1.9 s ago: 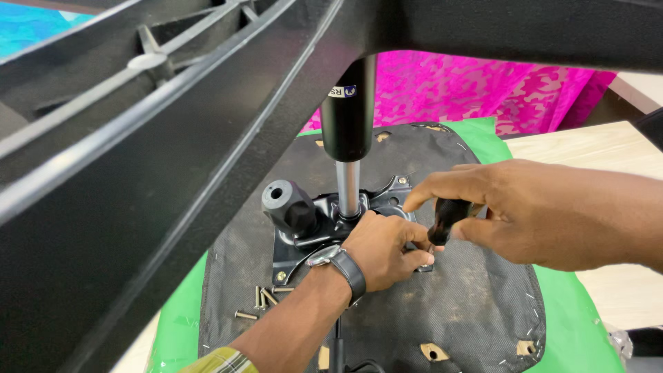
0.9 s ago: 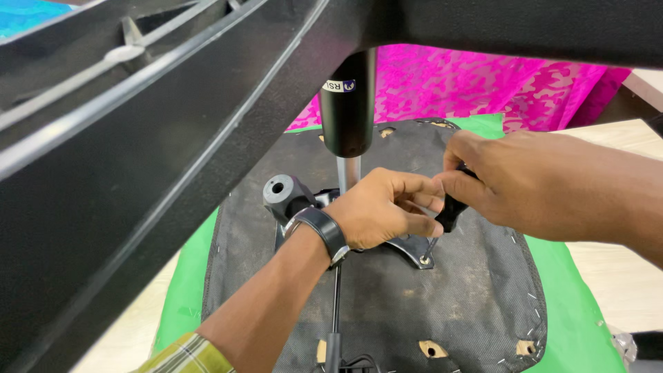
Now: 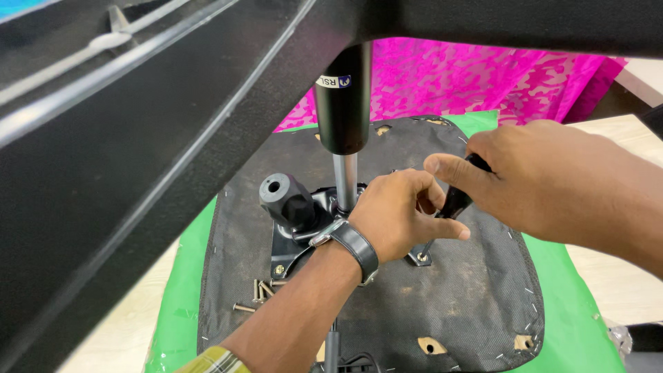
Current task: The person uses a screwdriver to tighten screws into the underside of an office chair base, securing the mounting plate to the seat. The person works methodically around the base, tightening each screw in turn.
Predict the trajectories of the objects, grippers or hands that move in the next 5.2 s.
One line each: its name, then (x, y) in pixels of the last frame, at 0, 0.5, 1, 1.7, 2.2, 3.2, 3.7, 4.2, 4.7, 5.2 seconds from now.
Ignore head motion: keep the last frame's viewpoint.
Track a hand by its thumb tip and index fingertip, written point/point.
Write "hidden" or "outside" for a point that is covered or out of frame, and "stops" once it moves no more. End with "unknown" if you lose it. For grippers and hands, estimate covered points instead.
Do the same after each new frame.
black-handled screwdriver: (452, 207) (449, 217) (437, 210) (450, 204) (441, 208) (449, 209) (455, 214) (453, 208) (445, 210) (449, 213)
left hand: (468, 239)/(432, 215) (433, 237)/(436, 216) (443, 236)/(445, 222) (458, 233)/(431, 221) (442, 235)/(450, 220) (443, 232)/(439, 206) (450, 242)/(428, 230) (455, 238)/(446, 219) (446, 241)/(440, 224) (451, 242)/(422, 241)
right hand: (431, 178)/(446, 176) (436, 195)/(447, 186) (418, 200)/(431, 145) (451, 178)/(465, 170) (454, 202)/(439, 169) (459, 180)/(479, 185) (461, 189)/(476, 188) (453, 198)/(463, 185) (467, 210)/(438, 184) (429, 185)/(482, 207)

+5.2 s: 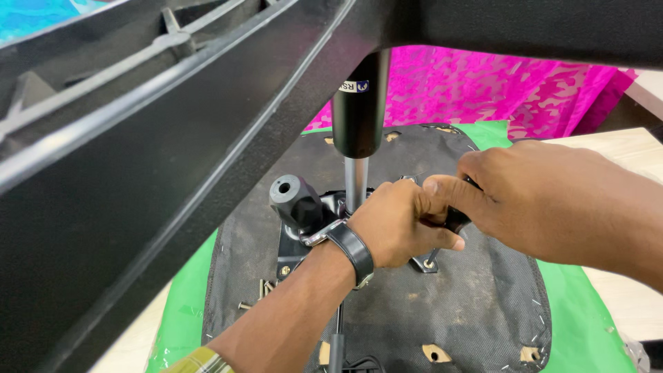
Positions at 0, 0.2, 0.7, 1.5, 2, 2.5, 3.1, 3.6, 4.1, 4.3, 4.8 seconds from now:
left hand: (456, 248)/(427, 246) (460, 247)/(437, 242) (444, 252)/(425, 240) (457, 251)/(456, 233) (463, 254)/(451, 229) (447, 246)/(421, 235) (441, 245)/(442, 239) (439, 250)/(424, 246) (446, 241)/(429, 236) (456, 240)/(433, 238) (455, 243)/(417, 231)
right hand: (438, 190)/(490, 214) (451, 197)/(483, 210) (462, 213)/(472, 206) (473, 227)/(486, 212) (480, 237)/(465, 216) (437, 185)/(483, 190) (459, 216)/(458, 207) (463, 230)/(478, 214) (444, 193)/(478, 207) (450, 195)/(470, 199) (444, 192)/(477, 189)

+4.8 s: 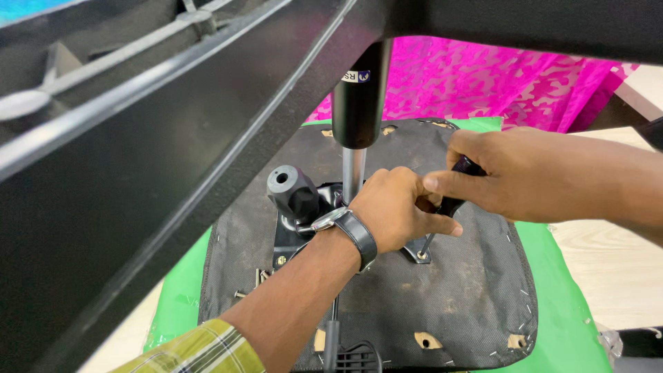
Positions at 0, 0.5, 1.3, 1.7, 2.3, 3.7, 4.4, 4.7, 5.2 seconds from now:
left hand: (451, 236)/(414, 224) (440, 225)/(442, 215) (449, 239)/(425, 222) (443, 229)/(443, 221) (432, 238)/(419, 215) (433, 230)/(435, 215) (431, 262)/(416, 250) (429, 256)/(412, 253) (419, 256)/(424, 252)
right hand: (442, 184)/(474, 183) (446, 180)/(470, 181) (447, 176)/(483, 193) (454, 204)/(452, 184) (434, 191)/(425, 157) (470, 188)/(459, 172) (449, 172)/(499, 196) (455, 181)/(481, 188) (480, 209)/(459, 189)

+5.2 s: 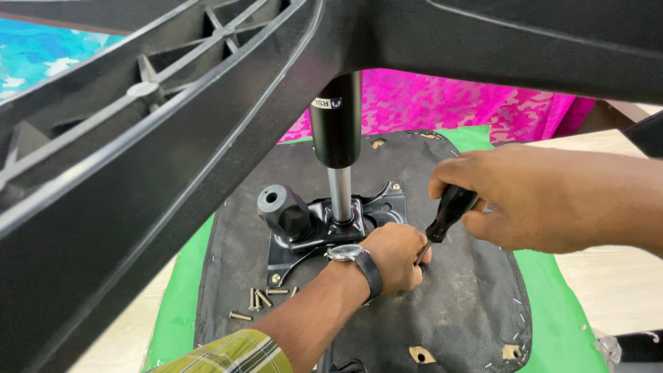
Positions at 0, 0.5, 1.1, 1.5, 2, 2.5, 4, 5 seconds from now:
left hand: (415, 270)/(421, 265) (420, 272)/(405, 270) (416, 276)/(401, 269) (420, 273)/(399, 272) (424, 276)/(403, 271) (418, 274)/(398, 274) (427, 273)/(414, 271) (426, 274)/(407, 272)
right hand: (466, 224)/(447, 204) (435, 194)/(466, 213) (418, 191)/(469, 205) (443, 201)/(460, 197) (417, 180)/(465, 197) (448, 221)/(449, 194) (437, 197)/(470, 191) (434, 172)/(481, 199)

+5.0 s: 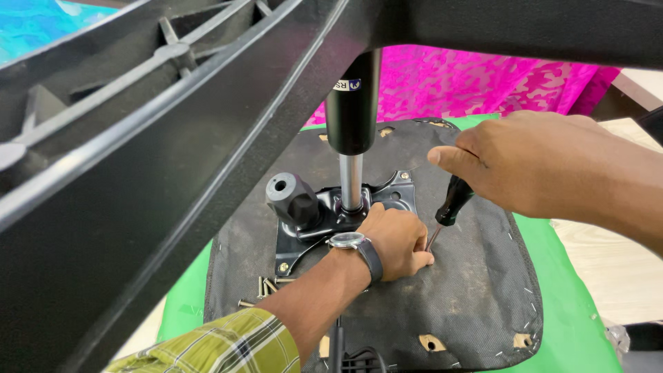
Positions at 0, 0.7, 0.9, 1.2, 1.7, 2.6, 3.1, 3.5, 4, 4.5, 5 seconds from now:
black-handled screwdriver: (450, 207) (434, 203) (436, 220) (440, 210) (445, 215) (444, 217) (448, 219) (441, 219) (453, 215) (446, 218) (446, 207)
left hand: (432, 263)/(412, 261) (421, 272)/(421, 256) (419, 269)/(415, 255) (429, 263)/(410, 256) (421, 260)/(405, 261) (425, 261)/(408, 261) (424, 267)/(426, 240) (420, 259)/(429, 252) (439, 255)/(433, 249) (425, 249)/(453, 220) (449, 243)/(444, 224)
right hand: (445, 157)/(492, 185) (434, 218)/(458, 206) (427, 195)/(462, 211) (450, 197)/(465, 187) (453, 198)/(455, 194) (450, 199)/(473, 196) (431, 180)/(483, 200) (443, 198)/(459, 189) (427, 155)/(492, 190) (453, 211)/(475, 197) (440, 204)/(456, 189)

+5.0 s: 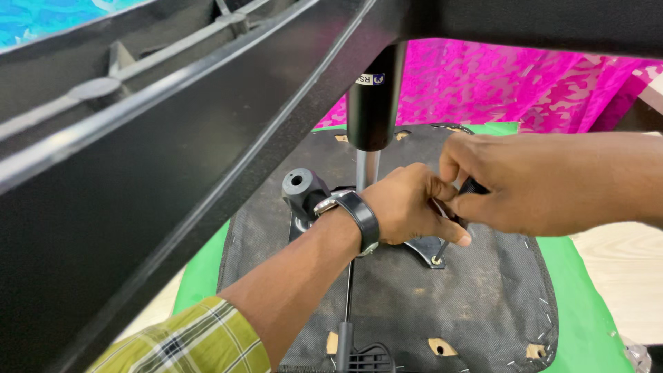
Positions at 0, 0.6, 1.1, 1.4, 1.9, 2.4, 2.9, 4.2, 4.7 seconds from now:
left hand: (463, 244)/(457, 225) (448, 219)/(442, 219) (475, 246)/(444, 222) (465, 227)/(451, 215) (469, 230)/(440, 212) (461, 224)/(463, 210) (478, 250)/(445, 226) (472, 222)/(463, 207) (471, 248)/(440, 234)
right hand: (456, 203)/(472, 189) (470, 187)/(472, 185) (460, 159)/(511, 183) (475, 181)/(490, 184) (457, 173)/(506, 180) (486, 187)/(490, 187) (451, 160)/(485, 180) (478, 166)/(476, 164) (452, 188)/(488, 189)

